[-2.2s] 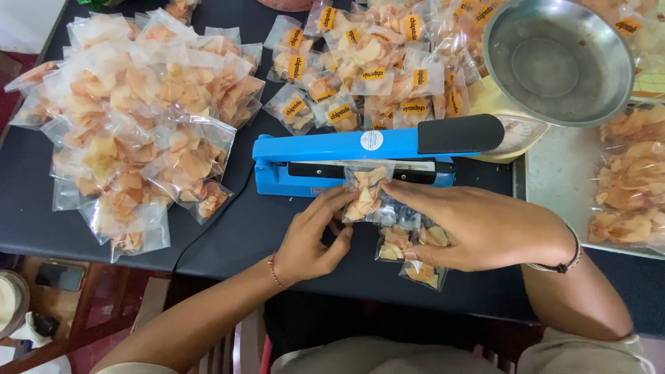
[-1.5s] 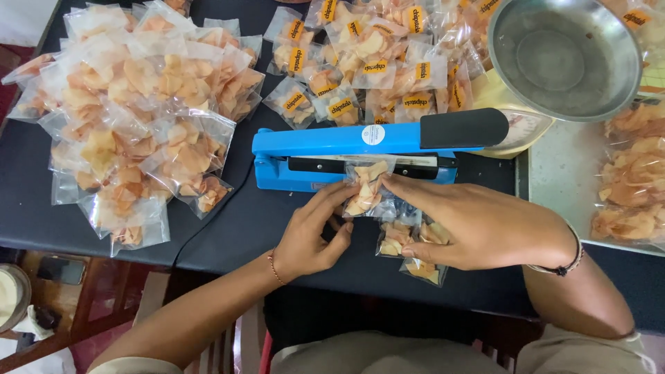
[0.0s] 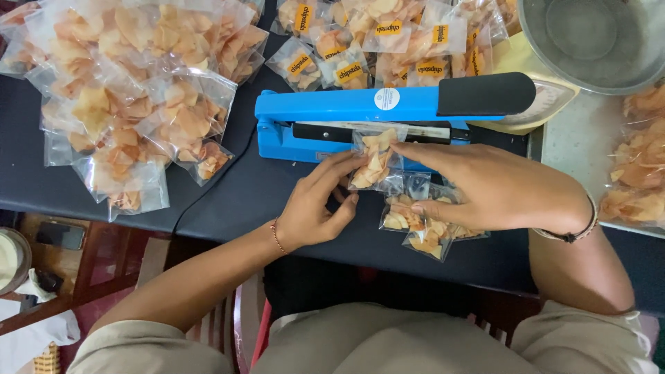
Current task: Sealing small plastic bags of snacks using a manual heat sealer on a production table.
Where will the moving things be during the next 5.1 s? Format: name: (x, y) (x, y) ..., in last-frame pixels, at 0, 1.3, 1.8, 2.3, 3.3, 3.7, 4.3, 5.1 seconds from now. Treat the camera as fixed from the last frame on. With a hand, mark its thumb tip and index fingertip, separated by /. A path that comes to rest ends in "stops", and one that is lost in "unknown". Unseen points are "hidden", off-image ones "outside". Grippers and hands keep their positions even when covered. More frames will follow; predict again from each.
small clear bag of chips: (376, 158) (376, 158) (375, 157) (372, 157) (366, 160) (354, 187) (353, 207) (350, 208)
left hand: (355, 194)/(366, 162) (354, 196)/(365, 161) (354, 196)/(365, 161) (352, 195)/(362, 160) (350, 191)/(337, 175) (336, 177)/(341, 159) (352, 191)/(354, 193) (347, 187)/(354, 195)
right hand: (414, 213)/(392, 146) (397, 213)/(392, 143) (392, 212)/(389, 144) (392, 217)/(386, 146) (408, 240)/(374, 163) (417, 256)/(368, 185) (373, 200)/(377, 193) (373, 194)/(383, 195)

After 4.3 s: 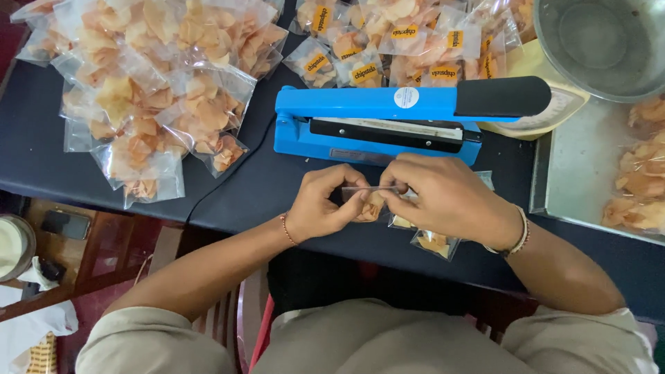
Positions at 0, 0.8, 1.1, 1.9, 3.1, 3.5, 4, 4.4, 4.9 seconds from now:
small clear bag of chips: (367, 204) (364, 204) (362, 201) (388, 180) (372, 159) (376, 159) (380, 158) (389, 159) (389, 159)
left hand: (367, 188)/(368, 189) (363, 183)/(369, 192) (355, 177)/(371, 185) (377, 199)/(367, 172) (366, 183)/(354, 148) (373, 193)/(368, 172) (370, 190)/(376, 169) (378, 191)/(386, 171) (378, 195)/(387, 168)
right hand: (386, 197)/(391, 190) (387, 192)/(397, 193) (391, 192)/(400, 193) (413, 180)/(416, 187) (374, 226)/(367, 193) (409, 199)/(412, 176) (470, 108)/(483, 81) (458, 112)/(466, 90) (457, 113)/(466, 98)

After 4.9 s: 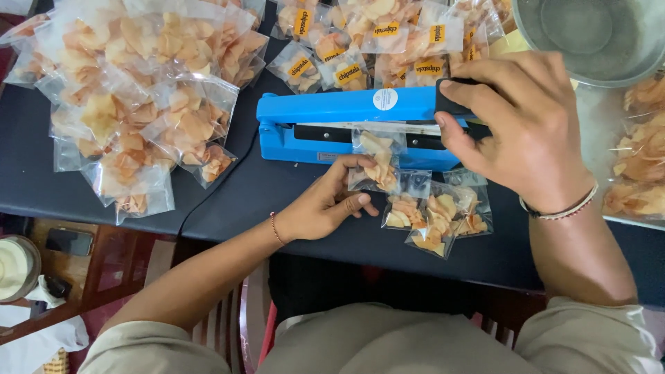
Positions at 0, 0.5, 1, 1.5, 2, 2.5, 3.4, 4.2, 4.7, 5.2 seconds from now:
left hand: (367, 196)/(375, 168) (366, 194)/(374, 167) (365, 195)/(373, 167) (365, 196)/(374, 168) (366, 195)/(375, 168) (368, 208)/(373, 169) (366, 214)/(374, 170) (366, 213)/(378, 169) (362, 214)/(376, 168) (360, 212)/(375, 168)
right hand: (439, 108)/(447, 92) (430, 115)/(454, 112) (430, 122)/(435, 89) (431, 122)/(430, 95) (427, 124)/(432, 105) (422, 129)/(414, 101) (431, 143)/(406, 89) (459, 117)/(447, 58) (481, 120)/(469, 56) (472, 125)/(466, 64)

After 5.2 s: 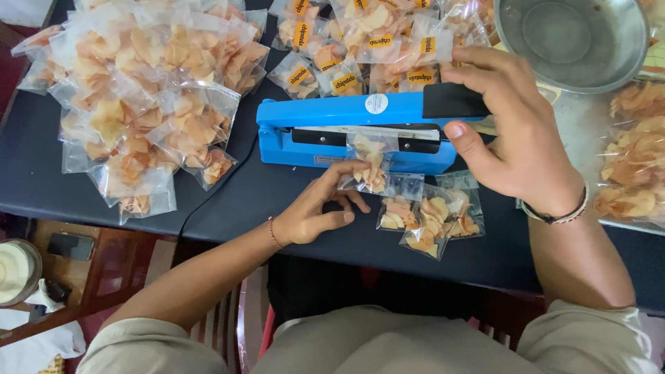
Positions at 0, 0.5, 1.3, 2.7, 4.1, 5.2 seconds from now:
small clear bag of chips: (369, 160) (368, 161) (364, 158) (370, 161) (368, 161) (355, 176)
left hand: (353, 212)/(367, 170) (351, 211)/(366, 168) (344, 207)/(356, 166) (361, 214)/(366, 169) (359, 207)/(359, 162) (337, 195)/(333, 181)
right hand: (452, 127)/(447, 71) (442, 122)/(443, 82) (436, 127)/(438, 88) (431, 129)/(435, 88) (375, 193)/(385, 179) (358, 177)/(353, 174)

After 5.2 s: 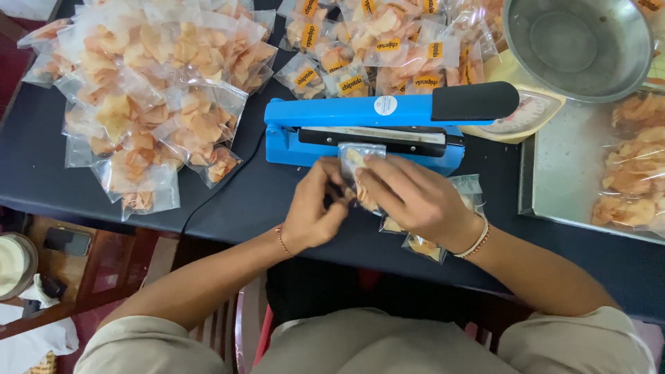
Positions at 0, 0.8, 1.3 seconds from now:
small clear bag of chips: (362, 177) (343, 188) (351, 196)
left hand: (343, 196)/(339, 182) (333, 176)/(338, 175) (345, 192)/(347, 186)
right hand: (366, 178)/(361, 174) (369, 221)/(360, 192) (370, 189)/(370, 186)

